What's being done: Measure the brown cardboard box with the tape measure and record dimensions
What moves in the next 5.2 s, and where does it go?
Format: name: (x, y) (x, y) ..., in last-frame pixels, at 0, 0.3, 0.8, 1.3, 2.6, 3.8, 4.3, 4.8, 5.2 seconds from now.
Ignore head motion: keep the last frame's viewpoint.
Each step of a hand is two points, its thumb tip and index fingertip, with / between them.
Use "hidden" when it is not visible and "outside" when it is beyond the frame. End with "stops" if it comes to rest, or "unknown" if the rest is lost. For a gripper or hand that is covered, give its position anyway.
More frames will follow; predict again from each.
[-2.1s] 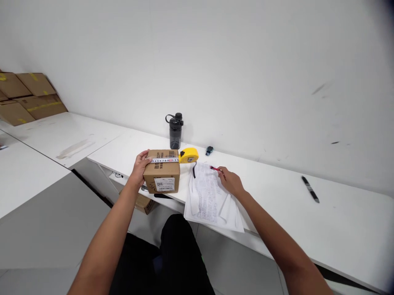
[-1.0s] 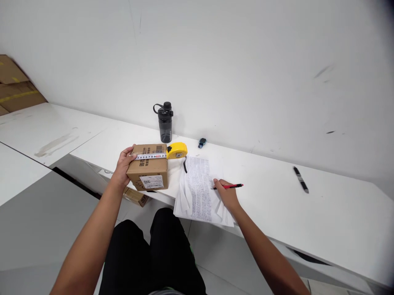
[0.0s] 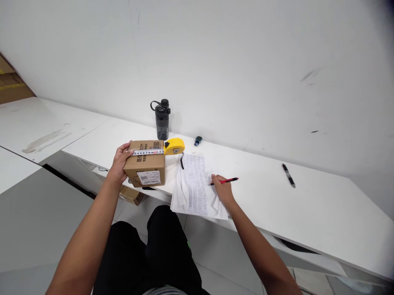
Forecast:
brown cardboard box with yellow tape: (145, 163) (145, 162) (145, 163) (145, 163) (124, 186) (124, 186) (136, 174) (145, 180) (148, 186)
yellow tape measure: (174, 146) (174, 146) (175, 147) (175, 146) (167, 169) (172, 180) (179, 189) (143, 155) (129, 162)
red pen: (224, 181) (225, 181) (225, 181) (226, 181) hidden (185, 182) stops
left hand: (134, 151)/(129, 145) (134, 151)/(129, 146) (134, 151)/(129, 146) (134, 151)/(129, 146) (131, 133)/(133, 139) (156, 146)/(157, 147) (136, 183)/(134, 155) (136, 182)/(125, 170) (135, 175)/(124, 164)
right hand: (212, 175)/(213, 185) (212, 176)/(213, 186) (213, 176)/(214, 186) (214, 176)/(215, 186) (154, 175)/(161, 159) (160, 186)/(178, 170) (167, 196)/(187, 185) (138, 167)/(138, 148) (128, 168)/(119, 159)

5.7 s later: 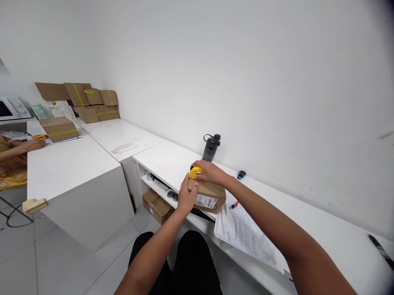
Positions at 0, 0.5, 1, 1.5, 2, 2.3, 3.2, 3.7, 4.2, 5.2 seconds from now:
brown cardboard box with yellow tape: (207, 195) (208, 192) (209, 188) stops
yellow tape measure: (196, 172) (205, 175) (235, 182) stops
left hand: (195, 184)/(189, 173) (195, 184)/(190, 175) (199, 183)/(193, 176) (202, 182)/(195, 178) (202, 182)/(195, 178) (203, 182)/(196, 177) (203, 182)/(197, 173) stops
right hand: (196, 176)/(192, 167) (207, 180)/(201, 171) (236, 186)/(230, 177) stops

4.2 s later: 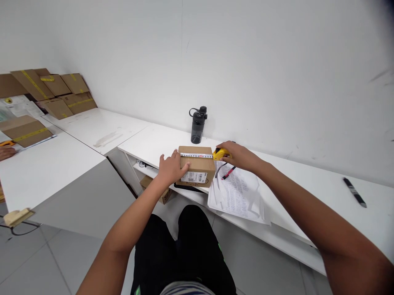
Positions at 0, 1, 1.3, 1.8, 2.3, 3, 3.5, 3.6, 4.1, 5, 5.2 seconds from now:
yellow tape measure: (220, 153) (221, 155) (220, 155) (221, 157) (211, 153) (209, 181) (235, 184) (235, 179) (233, 176) stops
red pen: (229, 172) (229, 172) (229, 172) (229, 172) (229, 172) (229, 172) (228, 167) (227, 168) (270, 180) stops
left hand: (189, 162)/(182, 154) (190, 163)/(181, 154) (189, 163)/(181, 154) (188, 163)/(181, 155) (187, 164)/(181, 154) (202, 189)/(194, 171) (242, 188)/(233, 184) (243, 185)/(236, 179) (238, 181)/(230, 172) stops
right hand: (222, 158)/(216, 150) (223, 159)/(217, 151) (222, 160)/(216, 151) (223, 160)/(217, 152) (212, 157)/(205, 149) (205, 190)/(215, 165) (240, 164)/(234, 161) (237, 166)/(232, 165) (259, 170)/(250, 174) (252, 177)/(263, 188) (252, 177)/(261, 188)

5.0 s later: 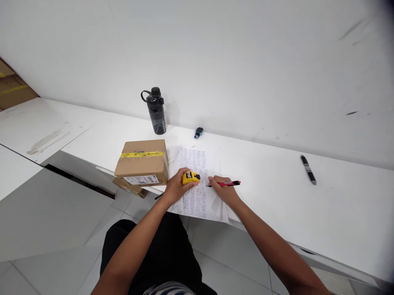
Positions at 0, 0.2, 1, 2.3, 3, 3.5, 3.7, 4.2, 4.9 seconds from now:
yellow tape measure: (191, 177) (191, 177) (191, 178) (189, 182) (148, 202) (175, 169) (174, 166) (174, 155) (172, 155)
red pen: (224, 184) (225, 183) (227, 183) (211, 176) (169, 193) stops
left hand: (196, 183)/(189, 172) (196, 183)/(189, 172) (196, 183)/(190, 173) (195, 188)/(190, 176) (125, 219)/(136, 196) (85, 164)/(92, 169) (96, 159)/(103, 164) (113, 158)/(116, 164) (121, 158)/(122, 157)
right hand: (208, 177)/(220, 188) (209, 177)/(218, 188) (211, 176)/(218, 188) (211, 175)/(211, 165) (148, 212)/(151, 187) (178, 179)/(173, 164) (176, 176)/(171, 162) (173, 165)/(176, 158) (169, 167)/(173, 159)

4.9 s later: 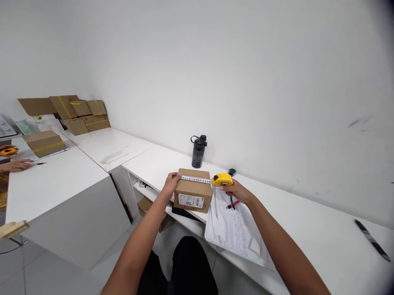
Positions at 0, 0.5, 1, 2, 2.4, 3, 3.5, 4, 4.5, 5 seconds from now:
brown cardboard box with yellow tape: (193, 190) (193, 190) (195, 192) (191, 193) (193, 194) (193, 194) (183, 202) (174, 198) (187, 186) (191, 189)
yellow tape measure: (222, 180) (221, 179) (231, 190) (204, 207) (205, 211) (205, 206) (227, 194) (213, 194) (212, 185) (217, 183)
left hand: (181, 174)/(179, 174) (182, 173)/(179, 174) (184, 185)/(172, 177) (179, 174)/(178, 170) (188, 173)/(186, 176) (187, 172)/(185, 176) (174, 182)/(175, 188) (153, 183)/(159, 187) (170, 168)/(179, 174) (180, 174)/(177, 170)
right hand: (221, 189)/(221, 184) (217, 188)/(218, 184) (219, 191)/(224, 188) (196, 210)/(205, 201) (198, 211)/(206, 204) (196, 204)/(203, 204) (216, 195)/(220, 200) (209, 197)/(211, 208) (205, 188)/(209, 188) (211, 189)/(214, 186)

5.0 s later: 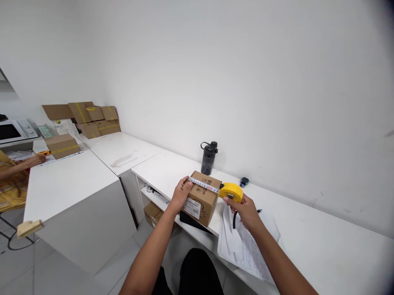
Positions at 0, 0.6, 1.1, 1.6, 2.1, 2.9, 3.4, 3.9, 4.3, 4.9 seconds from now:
yellow tape measure: (231, 193) (232, 191) (237, 195) (262, 279) (270, 283) outside (264, 292) outside outside (253, 290)
left hand: (191, 181)/(187, 176) (192, 181)/(190, 176) (191, 181)/(185, 174) (232, 253)/(239, 247) (238, 239)/(245, 244) (206, 225)/(200, 237) (205, 226)/(200, 240) (201, 228)/(195, 241) (180, 214)/(173, 226) (213, 246)/(204, 259)
right hand: (225, 199)/(228, 196) (225, 197)/(228, 195) (230, 202)/(232, 198) outside/(241, 266) outside/(249, 290) outside/(254, 274) outside/(247, 262) outside/(244, 267) outside/(269, 278) outside/(237, 265)

